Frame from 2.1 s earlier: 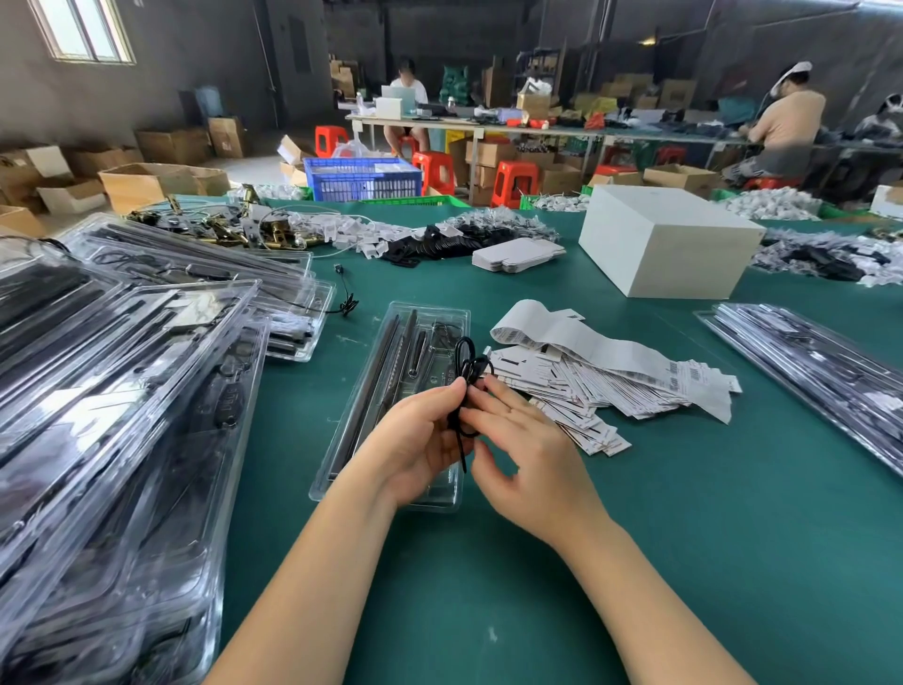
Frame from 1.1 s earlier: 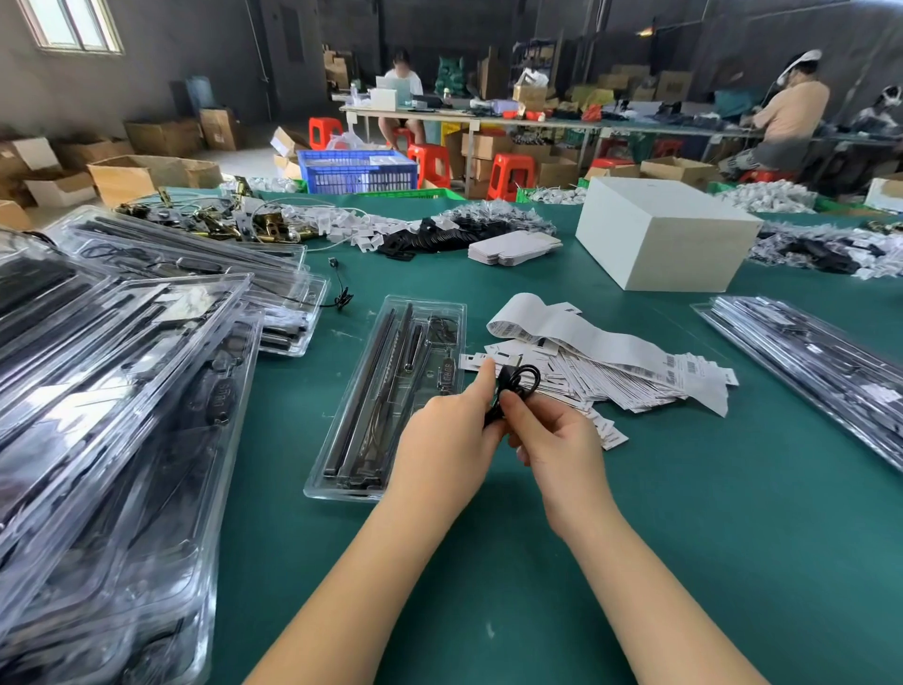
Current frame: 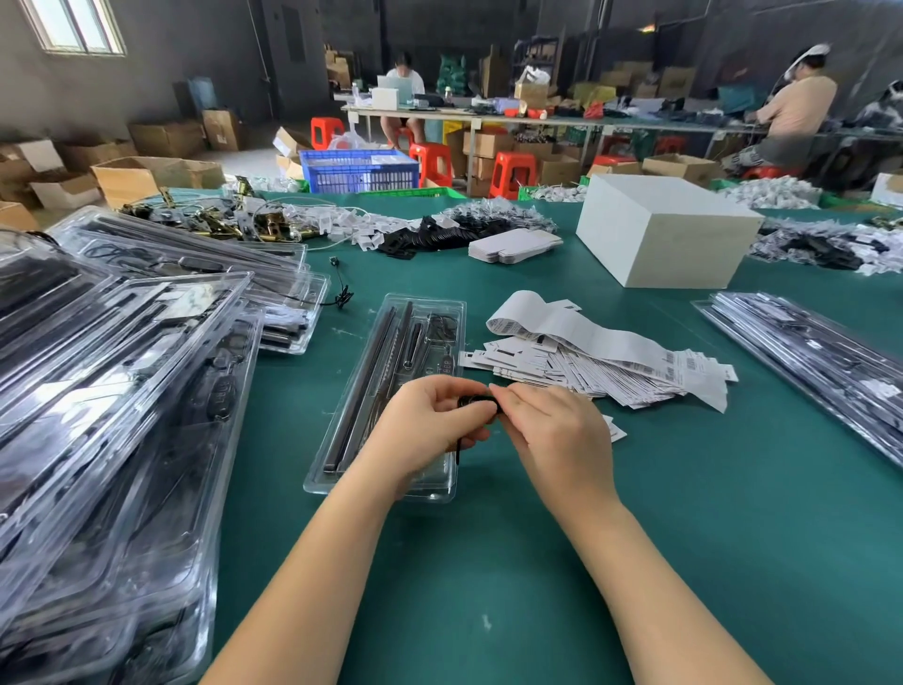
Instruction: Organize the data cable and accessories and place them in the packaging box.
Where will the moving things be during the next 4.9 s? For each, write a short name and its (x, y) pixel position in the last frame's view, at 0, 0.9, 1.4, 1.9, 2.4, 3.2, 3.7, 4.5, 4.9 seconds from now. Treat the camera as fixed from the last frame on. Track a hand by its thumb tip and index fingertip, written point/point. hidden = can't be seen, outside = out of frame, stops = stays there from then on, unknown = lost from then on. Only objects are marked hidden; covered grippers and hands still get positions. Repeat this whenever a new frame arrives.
coiled black USB cable: (477, 407) (471, 415) (467, 410) (454, 399) (461, 392) (466, 402) (479, 412) (489, 403) (471, 417)
left hand: (494, 408)/(487, 386) (473, 430)/(474, 411) (474, 426)/(474, 408) (467, 417)/(458, 409) (475, 403)/(462, 413) (458, 378)/(460, 375) (461, 441)/(431, 393) (464, 468)/(449, 411) (444, 460)/(436, 439)
right hand: (508, 401)/(501, 390) (469, 426)/(457, 415) (473, 420)/(460, 428) (464, 427)/(459, 398) (464, 415)/(463, 407) (461, 417)/(455, 400) (476, 409)/(476, 398) (488, 398)/(483, 403) (468, 414)/(472, 417)

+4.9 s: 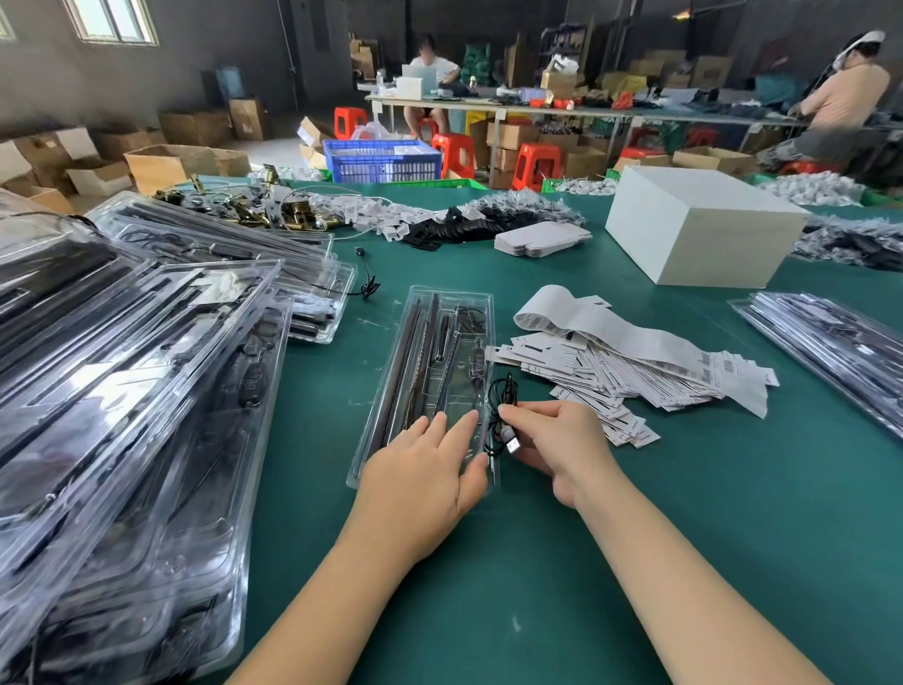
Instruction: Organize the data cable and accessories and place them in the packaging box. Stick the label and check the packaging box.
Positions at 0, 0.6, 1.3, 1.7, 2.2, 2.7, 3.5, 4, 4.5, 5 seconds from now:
coiled black USB cable: (499, 412) (485, 439) (476, 438) (473, 438) (473, 429) (469, 418) (469, 418) hidden hidden hidden
white printed label card: hidden hidden hidden hidden hidden hidden (497, 434) (483, 435) (480, 428) (478, 424)
left hand: (474, 456)/(464, 434) (470, 442)/(470, 408) (475, 465)/(464, 451) (475, 463)/(467, 450) (483, 481)/(463, 442) (491, 476)/(470, 421) (478, 448)/(465, 406) (481, 453)/(466, 417) (479, 453)/(462, 419) (477, 449)/(465, 409)
right hand: (496, 409)/(501, 413) (484, 429)/(486, 435) (479, 419)/(488, 410) (479, 414)/(485, 412) (477, 439)/(469, 434) (591, 403)/(594, 417) (506, 427)/(509, 419) (489, 424)/(493, 410) (485, 416)/(492, 399) (484, 412)/(489, 394)

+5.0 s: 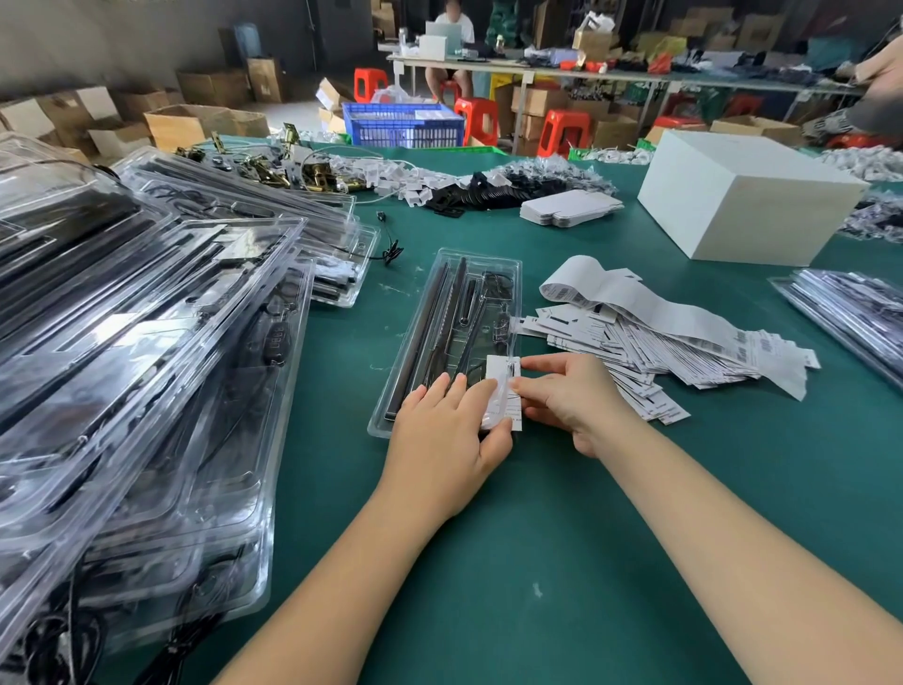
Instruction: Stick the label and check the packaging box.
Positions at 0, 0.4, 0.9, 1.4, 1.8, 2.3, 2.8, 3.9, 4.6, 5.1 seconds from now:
clear plastic blister pack with black parts: (454, 339) (454, 339) (454, 339) (454, 339) (454, 339) (454, 339) (462, 341) (479, 336) stops
left hand: (503, 417)/(490, 378) (507, 417)/(489, 376) (508, 425)/(477, 398) (498, 431)/(472, 406) (493, 428)/(476, 403) (510, 434)/(503, 370) (521, 453)/(528, 393) (510, 415)/(503, 371) stops
right hand: (508, 381)/(514, 363) (505, 383)/(514, 366) (504, 397)/(505, 369) (504, 398)/(507, 372) (506, 383)/(491, 383) (506, 389)/(511, 369) (508, 366)/(517, 373) (529, 356)/(486, 337) (529, 343)/(513, 336) (529, 346)/(512, 336)

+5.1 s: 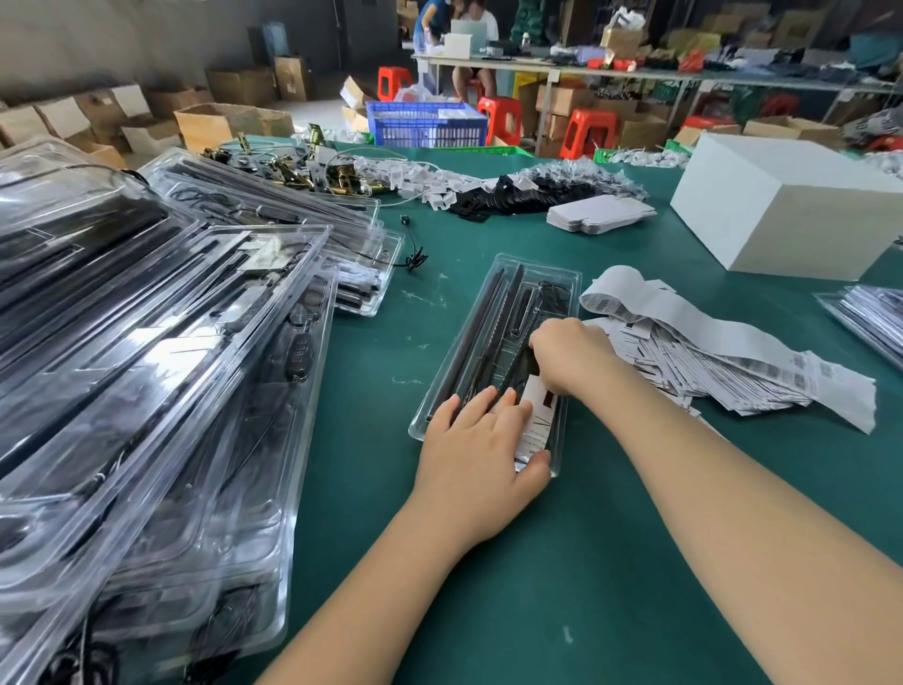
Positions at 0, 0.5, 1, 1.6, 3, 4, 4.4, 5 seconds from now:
clear plastic blister pack with black parts: (502, 352) (505, 348) (500, 337) (512, 336) (517, 339) (568, 262) (548, 349) (542, 353)
white printed label card: (536, 417) (536, 415) (539, 386) (557, 382) (564, 386) (588, 368) (569, 397) (565, 411)
left hand: (544, 441)/(529, 390) (556, 456)/(524, 384) (541, 436)/(527, 361) (531, 425)/(538, 428) (517, 425)/(535, 426) (511, 420)/(542, 425) (525, 441)/(551, 434) (537, 456)/(554, 446)
right hand: (557, 362)/(539, 350) (548, 430)/(553, 455) (558, 415)/(568, 400) (565, 406)/(572, 398) (569, 392)/(536, 422) (583, 389)/(584, 363) (587, 394)/(567, 395) (603, 410)/(591, 393)

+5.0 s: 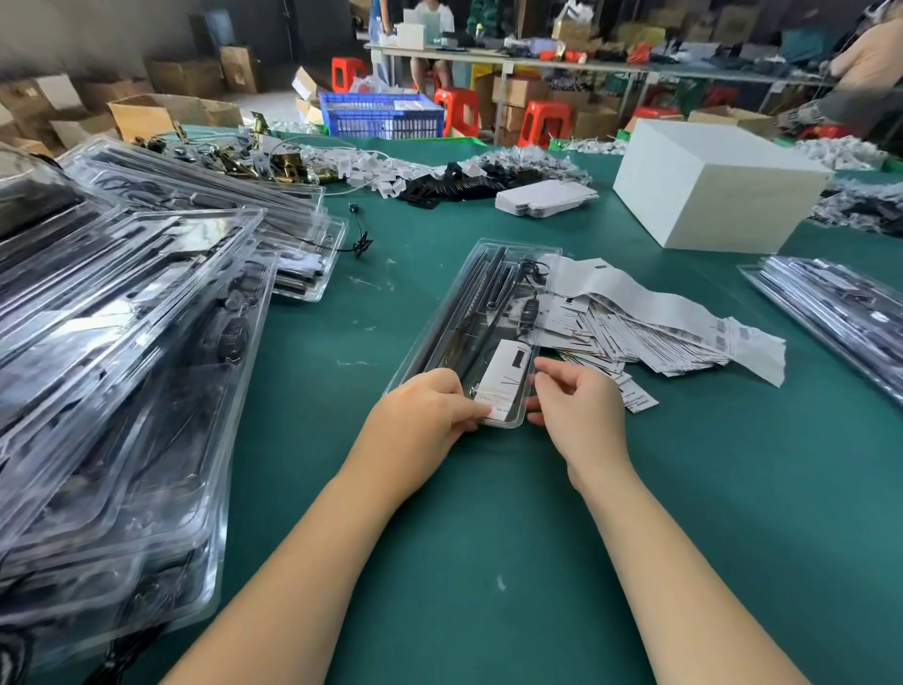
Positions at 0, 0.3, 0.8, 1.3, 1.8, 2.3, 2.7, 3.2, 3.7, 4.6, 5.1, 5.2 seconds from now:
left hand: (476, 424)/(491, 413) (502, 430)/(500, 416) (493, 411)/(483, 415) (487, 406)/(479, 411) (487, 406)/(479, 414) (487, 407)/(480, 413) (491, 406)/(483, 413) stops
right hand: (539, 378)/(529, 362) (534, 388)/(533, 377) (522, 395)/(530, 381) (522, 389)/(521, 381) (528, 375)/(523, 375) (521, 359)/(520, 375) (506, 378)/(522, 370) (514, 384)/(539, 361) (511, 376)/(519, 362) (514, 388)/(509, 365) (509, 378)/(504, 354) (510, 380)/(501, 349)

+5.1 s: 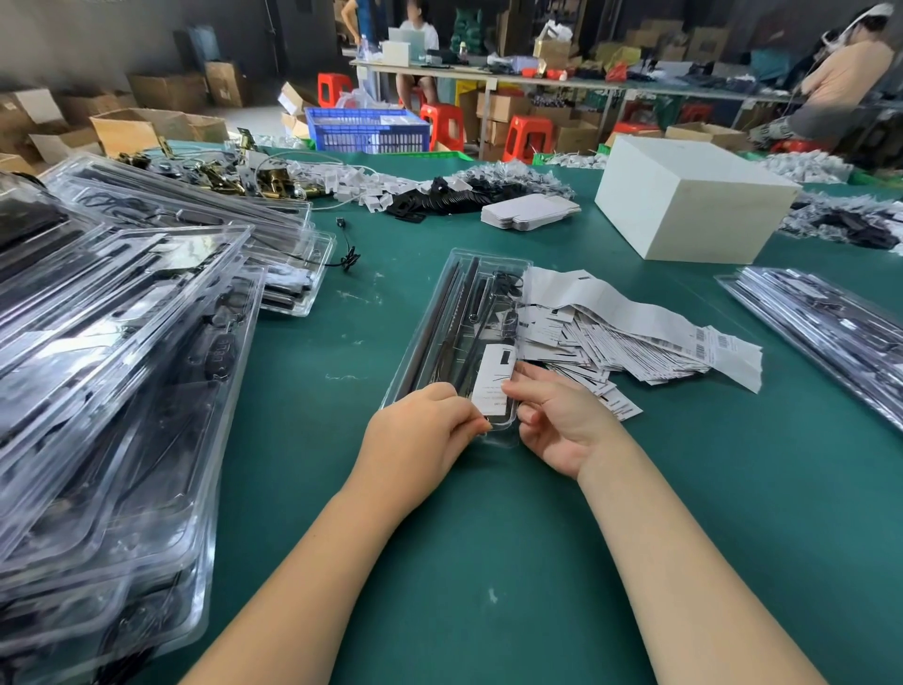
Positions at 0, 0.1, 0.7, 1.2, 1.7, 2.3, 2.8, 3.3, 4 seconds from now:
left hand: (482, 414)/(476, 421) (483, 414)/(477, 422) (482, 413)/(478, 420) (480, 415)/(477, 424) (481, 414)/(476, 423) (481, 415)/(476, 423) (491, 430)/(482, 430) (489, 440)/(475, 436) (483, 441)/(481, 422)
right hand: (497, 390)/(492, 366) (499, 392)/(489, 361) (503, 384)/(495, 358) (527, 426)/(509, 357) (490, 427)/(515, 346) (490, 421)/(496, 366) (512, 429)/(509, 363) (501, 417)/(513, 414) (491, 419)/(483, 409)

